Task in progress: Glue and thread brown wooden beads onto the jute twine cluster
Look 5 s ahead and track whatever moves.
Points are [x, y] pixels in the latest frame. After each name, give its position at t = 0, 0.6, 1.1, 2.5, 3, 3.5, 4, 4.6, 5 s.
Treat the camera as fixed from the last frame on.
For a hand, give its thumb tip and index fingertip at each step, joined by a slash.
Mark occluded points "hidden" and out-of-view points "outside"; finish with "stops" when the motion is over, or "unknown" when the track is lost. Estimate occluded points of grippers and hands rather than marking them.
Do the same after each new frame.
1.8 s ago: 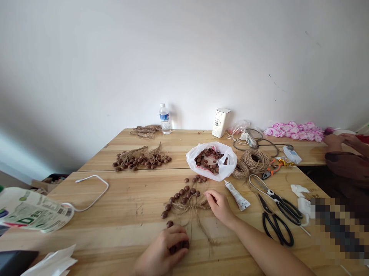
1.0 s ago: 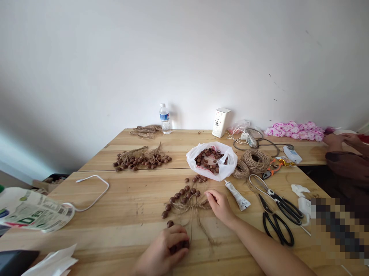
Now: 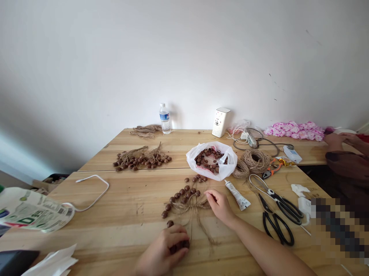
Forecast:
left hand: [187, 248]/[192, 246] [186, 250]/[192, 248] [186, 249]/[191, 247] [186, 250]/[191, 248] [186, 248]/[191, 247] [180, 229]/[183, 226] stops

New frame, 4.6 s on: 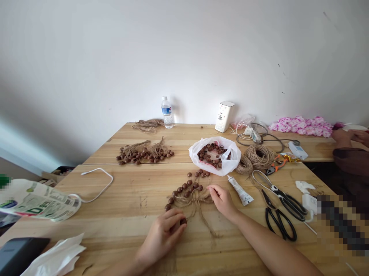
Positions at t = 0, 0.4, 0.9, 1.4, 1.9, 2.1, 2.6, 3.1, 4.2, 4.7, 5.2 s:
left hand: [183, 223]/[188, 220] [183, 224]/[188, 218] [180, 223]/[187, 216] [183, 224]/[187, 221] [179, 224]/[184, 223] [179, 224]/[184, 224] [174, 229]/[185, 221] [177, 222]/[180, 224] [166, 212]/[171, 194] [167, 213]/[172, 195] [168, 213]/[173, 197]
right hand: [211, 188]/[206, 189] [210, 188]/[206, 189] [211, 189]/[206, 190] [210, 188]/[206, 189] [210, 188]/[205, 189] [210, 188]/[205, 189] [210, 189]/[205, 190] [210, 189]/[205, 190] [212, 188]/[207, 189] [214, 187]/[208, 189] [226, 153]/[219, 150]

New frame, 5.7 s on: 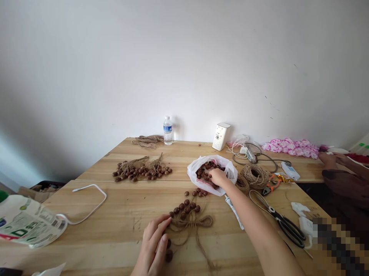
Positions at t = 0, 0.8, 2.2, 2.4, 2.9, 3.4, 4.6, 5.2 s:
brown hollow bead half: hidden hidden [226, 212] [222, 218] [214, 216] [214, 216] [214, 217] [208, 234]
left hand: [164, 238]/[171, 221] [165, 238]/[173, 222] [169, 239]/[177, 227] [169, 239]/[177, 229] [169, 240]/[177, 229] [169, 241]/[177, 231] [163, 246]/[168, 220] [181, 261]/[190, 244]
right hand: [208, 176]/[208, 174] [212, 171]/[212, 170] [226, 209]/[222, 212] [224, 215]/[223, 222] [224, 218]/[220, 216] [231, 222]/[222, 220] [217, 221]/[212, 209] [207, 241]/[207, 220]

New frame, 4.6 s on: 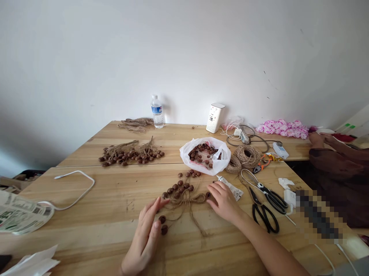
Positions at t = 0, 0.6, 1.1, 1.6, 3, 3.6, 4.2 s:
white glue tube: [232, 189] [232, 189] [232, 189] [225, 183] [184, 218] stops
brown hollow bead half: [208, 195] [201, 210] [181, 231] [177, 224] stops
left hand: [157, 222]/[160, 200] [175, 234]/[183, 219] [179, 236]/[184, 227] [175, 225]/[179, 220] [173, 225]/[177, 217] [173, 226]/[177, 220] [172, 226]/[177, 221]
right hand: [210, 198]/[205, 188] [200, 216]/[200, 198] [186, 248]/[182, 224] [228, 185]/[222, 178] [198, 217]/[182, 213] stops

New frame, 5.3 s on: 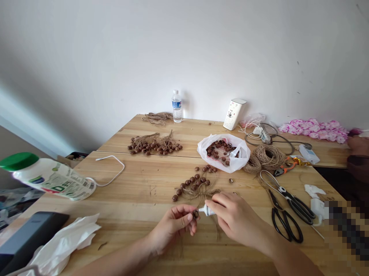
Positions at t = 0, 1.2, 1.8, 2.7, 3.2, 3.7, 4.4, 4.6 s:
white glue tube: [209, 210] [208, 212] [207, 211] [208, 212] [208, 213] [208, 213] [208, 214] [205, 217]
right hand: [220, 211]/[206, 205] [213, 214]/[209, 213] [213, 211]/[209, 212] [216, 210]/[214, 216] [216, 211]/[213, 216] [216, 212]/[213, 215] [216, 214]/[212, 216] [214, 215]/[209, 218]

